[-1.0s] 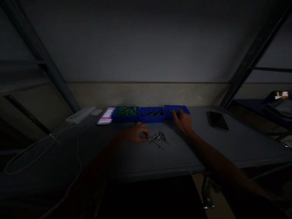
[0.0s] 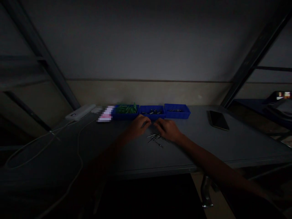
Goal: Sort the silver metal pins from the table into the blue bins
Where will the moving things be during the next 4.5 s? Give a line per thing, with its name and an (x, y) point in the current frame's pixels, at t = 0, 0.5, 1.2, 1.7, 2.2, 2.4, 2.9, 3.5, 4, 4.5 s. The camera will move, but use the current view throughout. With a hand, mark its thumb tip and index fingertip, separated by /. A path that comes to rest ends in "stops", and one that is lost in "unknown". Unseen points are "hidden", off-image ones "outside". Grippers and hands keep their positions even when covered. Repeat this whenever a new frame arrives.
left hand: (151, 124)/(150, 125) (151, 123)/(149, 127) (151, 123)/(151, 124) (151, 123)/(151, 126) (152, 124)/(151, 124) (151, 124)/(151, 124) (152, 124)/(152, 124) (151, 123)/(151, 126) (151, 122)/(150, 127) (150, 136)/(149, 137)
right hand: (155, 125)/(156, 126) (156, 126)/(156, 125) (156, 124)/(157, 126) (157, 124)/(157, 127) (158, 122)/(158, 126) (157, 123)/(157, 124) (158, 123)/(157, 124) (156, 125)/(156, 126) (154, 126)/(156, 127) (170, 112)/(173, 116)

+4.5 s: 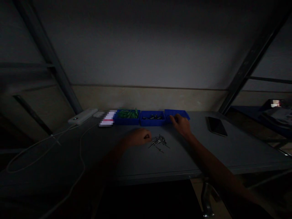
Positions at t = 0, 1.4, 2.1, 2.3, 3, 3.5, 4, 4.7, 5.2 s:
silver metal pin: (152, 138) (155, 129) (156, 127) (156, 127) (155, 127) hidden hidden hidden hidden
left hand: (150, 140)/(150, 141) (152, 131)/(151, 131) (153, 128)/(153, 130) (152, 128)/(153, 127) (152, 127)/(152, 128) (154, 138)/(154, 137) (152, 129)/(152, 132) (152, 127)/(152, 130) (151, 127)/(151, 129)
right hand: (170, 117)/(173, 120) (158, 129)/(158, 132) (158, 130)/(158, 132) (158, 129)/(160, 134) (158, 128)/(158, 130) (177, 114)/(179, 112) (156, 132)/(155, 131) (157, 129)/(156, 129) (160, 132)/(155, 130)

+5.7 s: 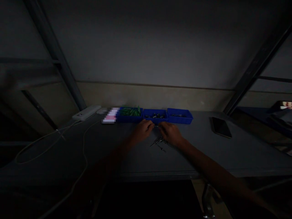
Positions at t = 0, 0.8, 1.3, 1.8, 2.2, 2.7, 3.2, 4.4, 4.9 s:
silver metal pin: hidden hidden hidden hidden hidden hidden (157, 135) hidden (158, 127)
left hand: (153, 125)/(153, 129) (154, 124)/(151, 131) (154, 126)/(152, 132) (154, 127)/(151, 134) (155, 127)/(154, 132) (157, 136)/(155, 135) (157, 137)/(155, 136) (151, 133)/(151, 135) (156, 129)/(157, 130)
right hand: (159, 128)/(158, 127) (159, 127)/(159, 129) (159, 127)/(159, 130) (158, 129)/(159, 131) (158, 129)/(159, 130) (181, 112)/(179, 118) (165, 122)/(166, 124) (159, 130)/(159, 130) (159, 129)/(159, 132)

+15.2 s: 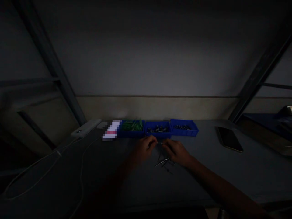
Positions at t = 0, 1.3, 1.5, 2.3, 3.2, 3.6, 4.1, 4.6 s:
silver metal pin: (160, 143) (163, 143) (164, 144) (162, 149) (163, 142) (163, 143) hidden hidden
left hand: (156, 142)/(156, 144) (161, 146)/(160, 148) (161, 146)/(160, 149) (161, 149)/(161, 150) (160, 144)/(160, 145) (159, 143)/(160, 147) (166, 158)/(165, 158) (167, 163)/(166, 163)
right hand: (163, 146)/(162, 147) (166, 146)/(166, 147) (168, 143)/(169, 147) (164, 149)/(163, 146) (166, 145)/(165, 142) (166, 146)/(164, 144) (184, 127)/(185, 132) (167, 141)/(170, 145)

